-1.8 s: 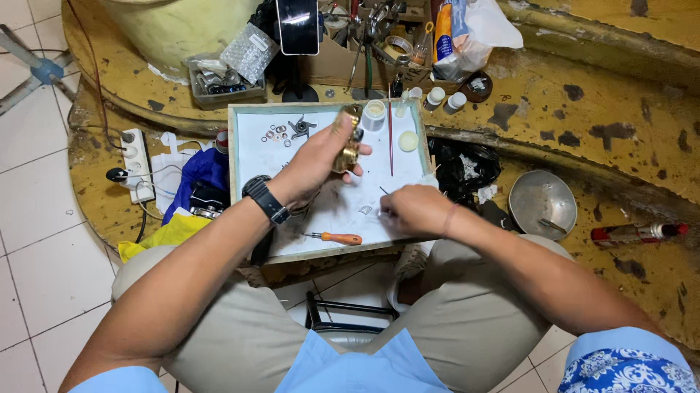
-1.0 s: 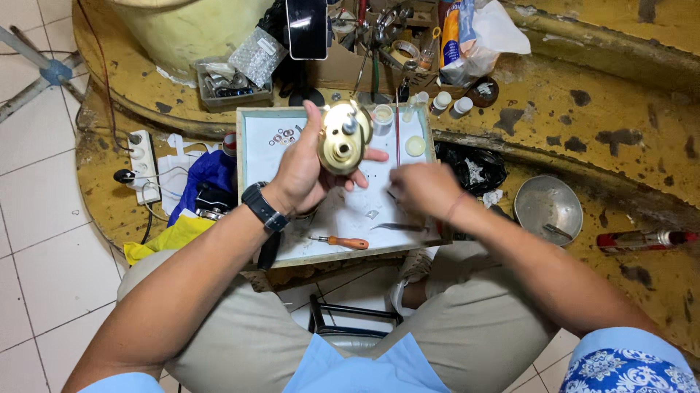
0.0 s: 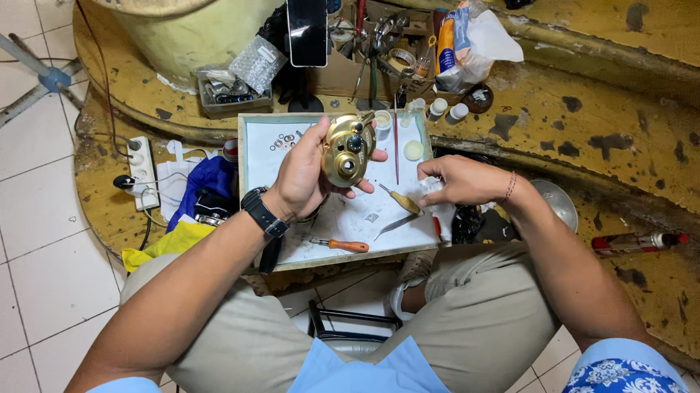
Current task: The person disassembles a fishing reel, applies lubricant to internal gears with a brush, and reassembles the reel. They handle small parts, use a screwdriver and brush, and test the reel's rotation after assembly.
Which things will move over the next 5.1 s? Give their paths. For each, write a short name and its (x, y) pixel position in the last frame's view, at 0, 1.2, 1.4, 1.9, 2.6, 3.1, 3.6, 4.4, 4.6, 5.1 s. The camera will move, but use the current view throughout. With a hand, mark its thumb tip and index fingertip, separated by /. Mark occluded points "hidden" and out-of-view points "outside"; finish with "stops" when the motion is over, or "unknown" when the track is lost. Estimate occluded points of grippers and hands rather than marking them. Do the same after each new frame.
gold reel side plate: (347, 151) (351, 173) (357, 170) (358, 177) (356, 167) (348, 140) (342, 133) (354, 133) (355, 135) (351, 142)
crumpled white tissue: (432, 188) (357, 144) (375, 117) (372, 142) (369, 122) (435, 84) (393, 102) (389, 69) (395, 60) (388, 56)
left hand: (326, 116)/(374, 125) (357, 132)/(368, 157) (364, 128)/(380, 152) (364, 141)/(370, 164) (347, 131)/(370, 144) (318, 128)/(364, 104) (310, 135)/(332, 92) (331, 120)/(344, 116) (332, 126)/(345, 121) (332, 129)/(346, 129)
right hand: (424, 201)/(431, 194) (364, 152)/(361, 149) (368, 132)/(367, 132) (372, 156)/(364, 161) (367, 139)/(360, 140) (428, 110)/(402, 113) (353, 165)/(362, 125) (373, 120)/(370, 107) (368, 123)/(369, 106) (359, 126)/(370, 120)

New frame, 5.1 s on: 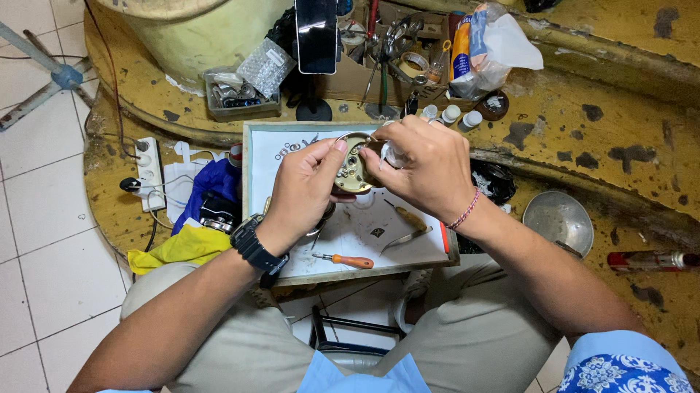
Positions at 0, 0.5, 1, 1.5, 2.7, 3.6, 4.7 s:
gold reel side plate: (358, 163) (355, 164) (345, 150) (352, 162) (353, 172) (353, 172) (363, 162)
crumpled white tissue: (393, 155) (395, 153) (459, 242) stops
metal tweezers: (402, 239) (402, 239) (402, 239) (399, 244) (375, 167) (374, 168) (418, 253)
left hand: (338, 147)/(353, 146) (341, 146)/(355, 146) (321, 134)/(339, 136) (332, 141)/(347, 155) (333, 153)/(341, 178) (337, 149)/(351, 165) (344, 153)/(356, 136)
right hand: (366, 147)/(378, 142) (369, 148)/(376, 135) (426, 207)/(430, 205) (397, 245)/(400, 240) (379, 168)/(377, 169) (381, 174)/(380, 169) (404, 164)/(396, 173)

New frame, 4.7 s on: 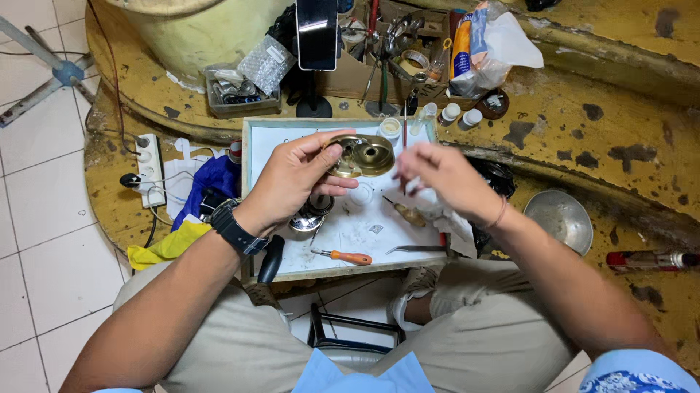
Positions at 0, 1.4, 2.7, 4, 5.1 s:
gold reel side plate: (360, 156) (366, 152) (384, 118) (388, 111) (383, 110)
fishing reel body with gears: (310, 213) (310, 213) (310, 210) (234, 126) (336, 178)
left hand: (341, 147)/(354, 131) (347, 161)/(346, 122) (325, 232)/(289, 199) (265, 162)/(221, 112) (354, 214)/(333, 152)
right hand: (401, 159)/(394, 168) (362, 178)/(367, 123) (377, 146)/(391, 90) (371, 140)/(389, 96) (380, 148)/(388, 108)

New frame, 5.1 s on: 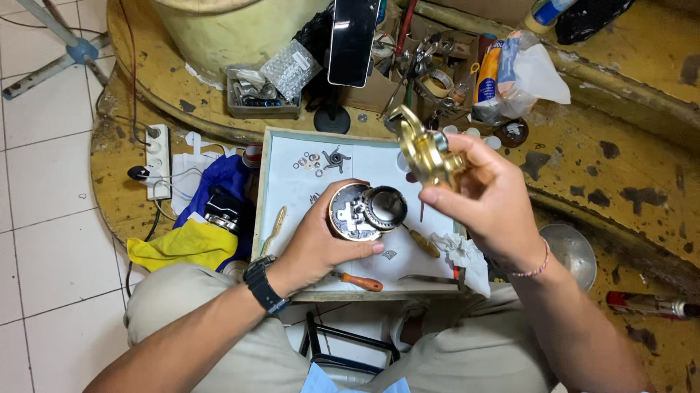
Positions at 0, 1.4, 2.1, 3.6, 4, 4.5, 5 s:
gold reel side plate: (427, 152) (382, 215) (397, 191) (378, 218) (377, 220) (374, 223) (373, 225)
fishing reel body with gears: (364, 211) (358, 230) (362, 225) (357, 234) hidden hidden hidden
left hand: (381, 250)/(362, 180) (383, 261)/(371, 203) (385, 259)/(374, 215) (377, 260)/(370, 203) (385, 263)/(371, 201) (383, 265)/(366, 202) (381, 266)/(364, 203)
right hand: (420, 192)/(430, 148) (388, 254)/(398, 181) (405, 231)/(414, 158) (386, 257)/(391, 183) (386, 261)/(391, 187) (383, 263)/(387, 192) (383, 263)/(386, 194)

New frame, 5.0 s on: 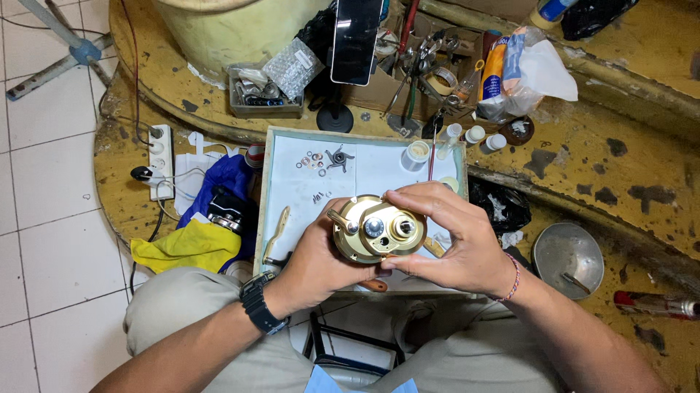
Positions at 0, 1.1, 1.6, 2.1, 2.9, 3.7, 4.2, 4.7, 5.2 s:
gold reel side plate: (377, 228) (379, 236) (379, 240) (376, 242) (374, 250) (374, 251) (374, 254) (373, 253) (374, 247)
left hand: (385, 269)/(367, 206) (386, 278)/(372, 211) (381, 276)/(372, 214) (378, 279)/(369, 215) (373, 287)/(374, 219) (374, 288)/(364, 215) (369, 291)/(368, 220) (372, 292)/(360, 212) (368, 288)/(356, 217)
right hand: (387, 268)/(390, 197) (385, 276)/(383, 200) (382, 269)/(387, 208) (380, 272)/(385, 212) (374, 279)/(381, 220) (371, 282)/(383, 222) (370, 285)/(382, 225) (369, 283)/(383, 224) (370, 279)/(384, 219)

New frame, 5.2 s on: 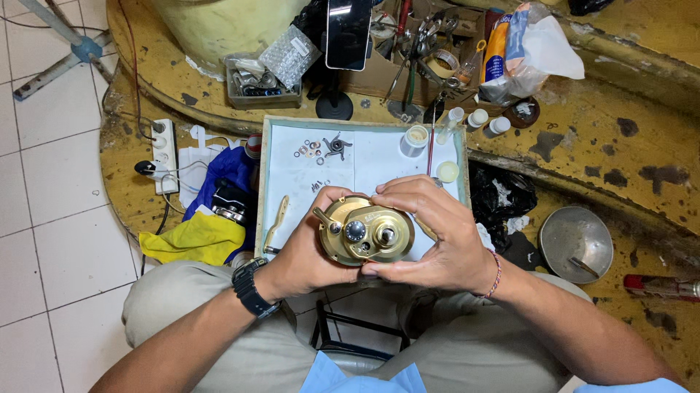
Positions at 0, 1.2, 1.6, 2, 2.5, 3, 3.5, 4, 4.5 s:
gold reel side plate: (365, 230) (363, 239) (363, 235) (364, 234) (363, 239) (364, 231) (368, 191) (367, 151) (378, 96)
fishing reel body with gears: hidden hidden hidden hidden hidden hidden (348, 215) (352, 187) (366, 165)
left hand: (365, 272)/(351, 203) (362, 280)/(361, 205) (362, 276)/(367, 206) (365, 276)/(373, 205) (363, 280)/(362, 206) (365, 272)/(356, 198) (377, 240)/(364, 181) (386, 213)/(378, 174) (393, 180)/(399, 141)
right hand: (363, 262)/(375, 202) (352, 271)/(376, 211) (351, 278)/(378, 208) (351, 275)/(380, 206) (357, 282)/(379, 212) (356, 273)/(381, 200) (372, 220)/(380, 168) (367, 173)/(375, 135) (391, 114)/(413, 111)

